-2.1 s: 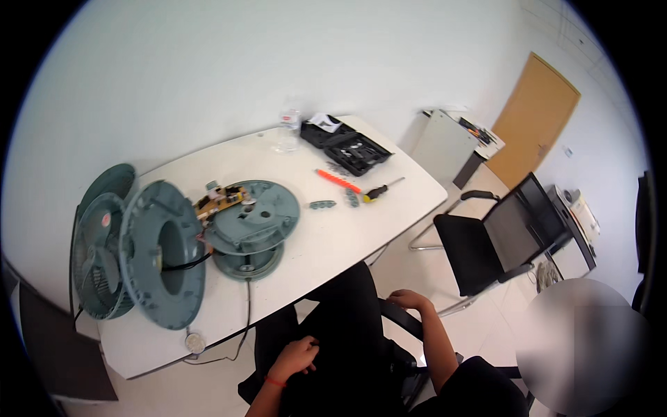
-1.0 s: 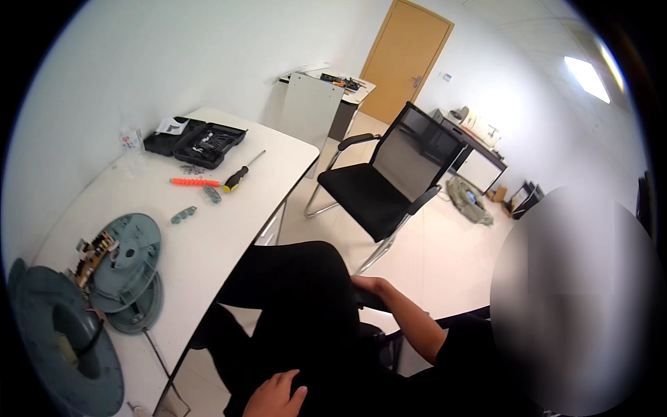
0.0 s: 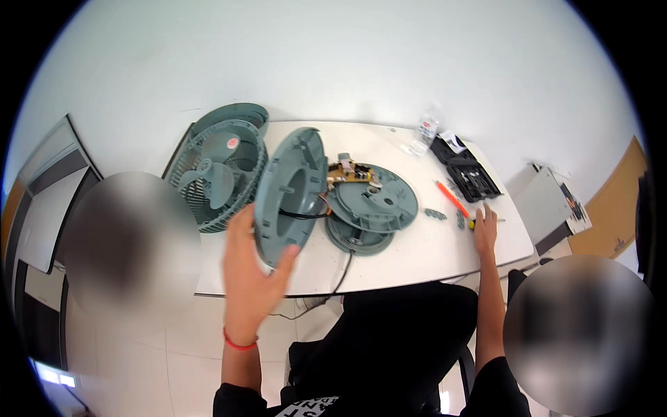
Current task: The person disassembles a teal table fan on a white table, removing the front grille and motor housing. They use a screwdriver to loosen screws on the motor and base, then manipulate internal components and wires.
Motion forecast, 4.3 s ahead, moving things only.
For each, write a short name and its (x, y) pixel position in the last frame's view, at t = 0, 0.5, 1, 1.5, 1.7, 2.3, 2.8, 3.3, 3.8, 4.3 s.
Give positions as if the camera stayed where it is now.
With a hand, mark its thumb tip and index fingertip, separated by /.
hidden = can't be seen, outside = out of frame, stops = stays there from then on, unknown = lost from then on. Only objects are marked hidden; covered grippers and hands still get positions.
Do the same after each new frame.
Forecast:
black and yellow screwdriver: (476, 223) (491, 221) (495, 205) (287, 191) (253, 180) (223, 147) (267, 129) (292, 107) (287, 107) (269, 124)
teal three-blade fan propeller: (206, 170) (205, 172) (217, 177) (192, 181) (192, 181) (194, 174) (225, 165) (245, 156) (224, 167) (209, 173)
left hand: (280, 245)/(250, 205) (320, 215)/(297, 173) (356, 189)/(317, 149) (154, 263)/(153, 252) (178, 257)/(174, 247) (181, 261)/(187, 257) (167, 272)/(173, 269) outside/(245, 406) outside outside
right hand: (478, 210)/(485, 204) (483, 221)/(491, 217) (488, 208)/(495, 202) (324, 232)/(321, 209) (273, 194)/(267, 183) (245, 111)/(243, 136) (251, 132)/(257, 140) (283, 105)/(282, 117) (277, 101)/(269, 113) (275, 104)/(269, 129)

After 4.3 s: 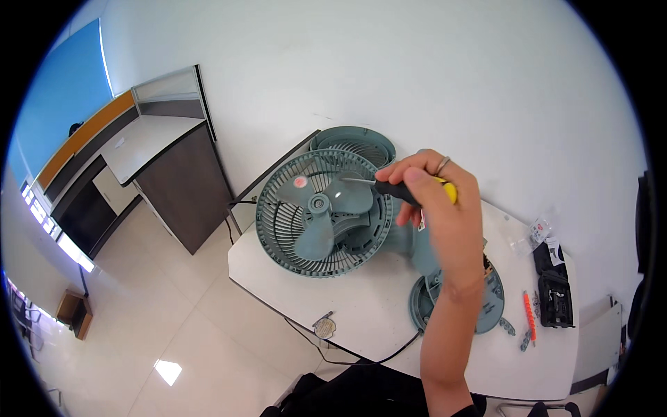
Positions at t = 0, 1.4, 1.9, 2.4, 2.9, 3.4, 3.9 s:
black and yellow screwdriver: (401, 190) (410, 196) (417, 206) (407, 196) (401, 215) (408, 211) (390, 227)
right hand: (414, 167)/(398, 189) (434, 167)/(415, 191) (453, 168)/(431, 197) (432, 170)/(417, 187) (416, 177)/(404, 196) (436, 177)/(419, 199) (403, 188)/(392, 210)

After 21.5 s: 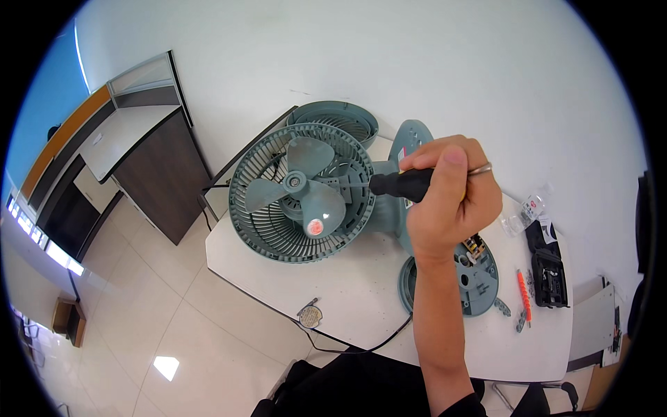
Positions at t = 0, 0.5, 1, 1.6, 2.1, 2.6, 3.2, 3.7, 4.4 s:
black and yellow screwdriver: (395, 185) (404, 183) (401, 187) (387, 198) (519, 204) (575, 358) (544, 261) (540, 281) (556, 324)
right hand: (455, 142)/(425, 163) (470, 151)/(435, 167) (472, 146)/(438, 166) (460, 151)/(425, 174) (601, 238)/(576, 231) (595, 340)/(584, 344) (546, 241)/(538, 258) (541, 266)/(534, 278) (569, 302)/(565, 304)

